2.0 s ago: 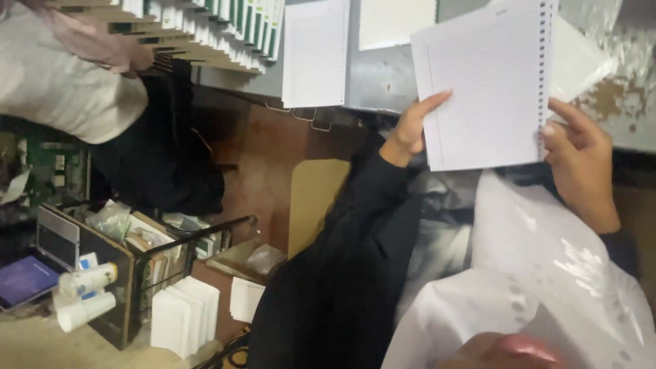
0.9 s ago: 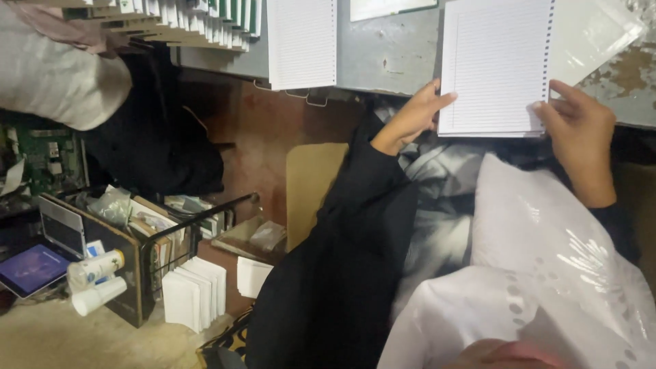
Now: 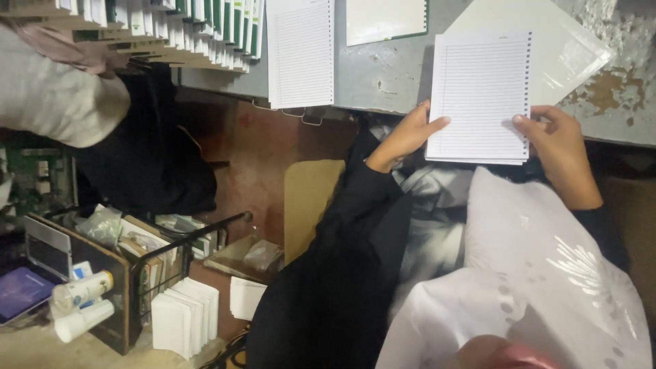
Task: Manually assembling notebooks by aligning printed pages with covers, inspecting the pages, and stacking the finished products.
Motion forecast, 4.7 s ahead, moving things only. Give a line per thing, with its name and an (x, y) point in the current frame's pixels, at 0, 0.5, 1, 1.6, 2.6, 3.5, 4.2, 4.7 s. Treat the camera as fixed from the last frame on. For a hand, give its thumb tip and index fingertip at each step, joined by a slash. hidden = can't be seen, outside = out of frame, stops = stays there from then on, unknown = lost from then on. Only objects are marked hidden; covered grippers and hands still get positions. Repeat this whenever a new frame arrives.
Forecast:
stack of punched notebook pages: (480, 97) (518, 73) (521, 58) (516, 58) (540, 42) (535, 57) (512, 69) (515, 69)
left hand: (449, 119)/(450, 103) (443, 92)/(444, 70) (450, 73)/(446, 47) (469, 69)/(462, 45) (484, 54)/(469, 39) (467, 80)/(471, 58) (472, 65)/(466, 40) (507, 52)/(513, 51)
right hand: (513, 121)/(521, 113) (535, 89)/(567, 60) (538, 75)/(582, 38) (535, 85)/(545, 63) (570, 63)/(584, 36) (567, 77)/(576, 50) (538, 89)/(550, 75) (527, 92)/(545, 70)

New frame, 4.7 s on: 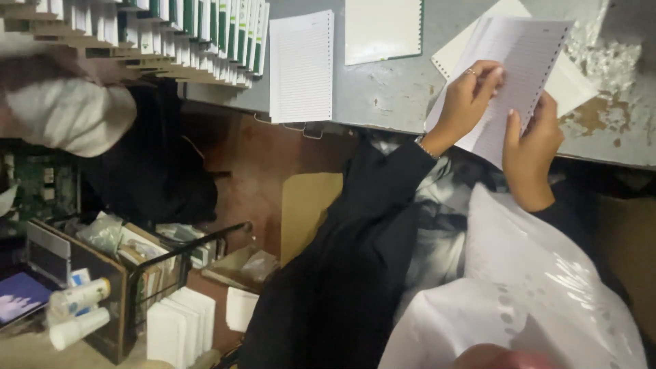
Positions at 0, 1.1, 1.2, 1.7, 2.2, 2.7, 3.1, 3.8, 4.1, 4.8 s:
stack of punched notebook pages: (504, 90) (493, 91) (489, 93) (487, 97) (487, 91) (491, 96) (494, 89) stops
left hand: (496, 74)/(502, 72) (495, 82)/(499, 78) (494, 84)/(498, 80) (483, 93)/(493, 87) (491, 97)/(494, 86) (481, 99)/(488, 85) (494, 97)/(493, 84) stops
right hand: (516, 111)/(532, 91) (492, 136)/(520, 95) (494, 140)/(519, 101) (492, 139)/(516, 98) (491, 131)/(511, 92) (492, 137)/(521, 92) (490, 88)/(528, 108) (489, 90)/(529, 110) (490, 91)/(529, 110) (489, 100)/(526, 100)

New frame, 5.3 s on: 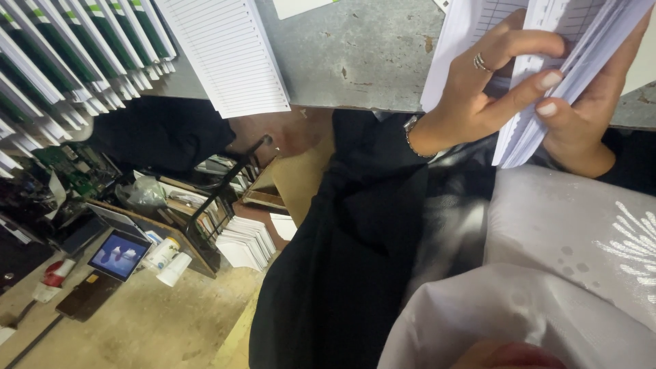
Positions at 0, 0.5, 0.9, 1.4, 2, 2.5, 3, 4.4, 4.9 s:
stack of punched notebook pages: (569, 67) (571, 86) (538, 132) (479, 129) (479, 129) (547, 80) outside (263, 79) (564, 82)
thin bunch of lined sheets: hidden (500, 111) (492, 175) (191, 95) (188, 146) stops
left hand: (554, 75)/(557, 49) (514, 44)/(524, 31) (495, 69)/outside (165, 67)/(134, 46) (341, 112)/(351, 86) (399, 126)/(409, 95) (373, 131)/(420, 90) (252, 139)/(226, 88) (429, 90)/(417, 37)
right hand: (548, 100)/outside (634, 100)/(629, 45) (597, 114)/(626, 76) (421, 226)/(412, 187) (485, 157)/(515, 137) (514, 123)/(509, 99) outside (543, 135)/(532, 89) outside

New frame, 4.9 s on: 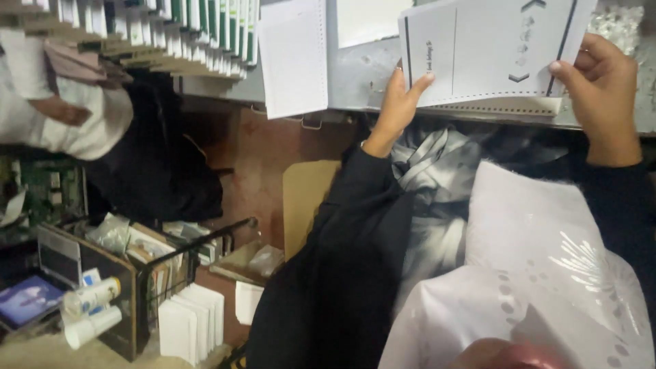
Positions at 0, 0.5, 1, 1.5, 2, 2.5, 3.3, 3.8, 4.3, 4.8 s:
stack of punched notebook pages: (497, 46) (511, 60) (508, 69) (506, 68) (511, 64) (501, 65) (497, 70) stops
left hand: (430, 74)/(424, 57) (440, 79)/(424, 51) (434, 78)/(433, 55) (425, 77)/(431, 59) (425, 78)/(430, 60) (434, 85)/(426, 62) (434, 86)/(425, 60) (433, 80)/(424, 60) (430, 89)/(422, 68) (427, 112)/(418, 88)
right hand: (564, 58)/(562, 37) (552, 80)/(571, 50) (544, 81)/(575, 51) (556, 96)/(551, 67) (560, 86)/(564, 84) (547, 95)/(559, 78) (547, 98)/(561, 69) (554, 88)/(564, 84) (545, 108)/(554, 81) (539, 116)/(568, 85)

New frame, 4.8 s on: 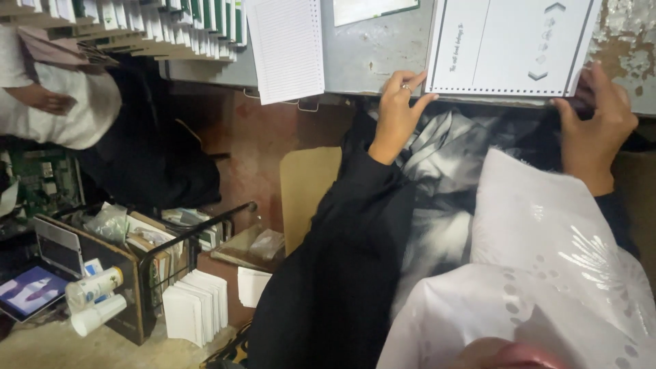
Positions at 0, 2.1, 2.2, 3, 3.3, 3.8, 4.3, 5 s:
green and white notebook cover: (375, 10) hidden hidden (527, 42) (521, 46) (512, 45) (491, 80) (483, 114)
right hand: (557, 98)/(593, 64) (620, 93)/(639, 60) (622, 95)/(638, 63) (589, 39)/(632, 12) (588, 38)/(619, 12) (598, 42)/(637, 10) (558, 104)/(601, 81) (540, 143)/(554, 115)

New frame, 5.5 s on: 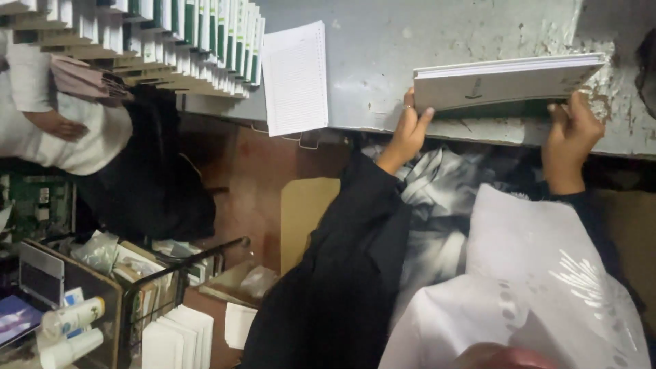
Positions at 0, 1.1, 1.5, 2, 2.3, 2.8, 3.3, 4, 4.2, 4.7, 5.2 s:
green and white notebook cover: (504, 90) (499, 107) (499, 96) outside outside outside outside outside outside hidden hidden
thin bunch of lined sheets: (295, 79) (295, 79) (295, 79) (295, 79) (295, 79) (295, 79) (295, 79) (295, 79) (295, 79) (295, 79) (289, 93)
left hand: (431, 107)/(424, 83) (425, 111)/(427, 94) (429, 94)/(429, 80) outside unknown
right hand: (561, 104)/(569, 126) (559, 119)/(556, 116) (550, 138)/(560, 101) outside outside outside outside outside outside outside (500, 113)/(509, 100)

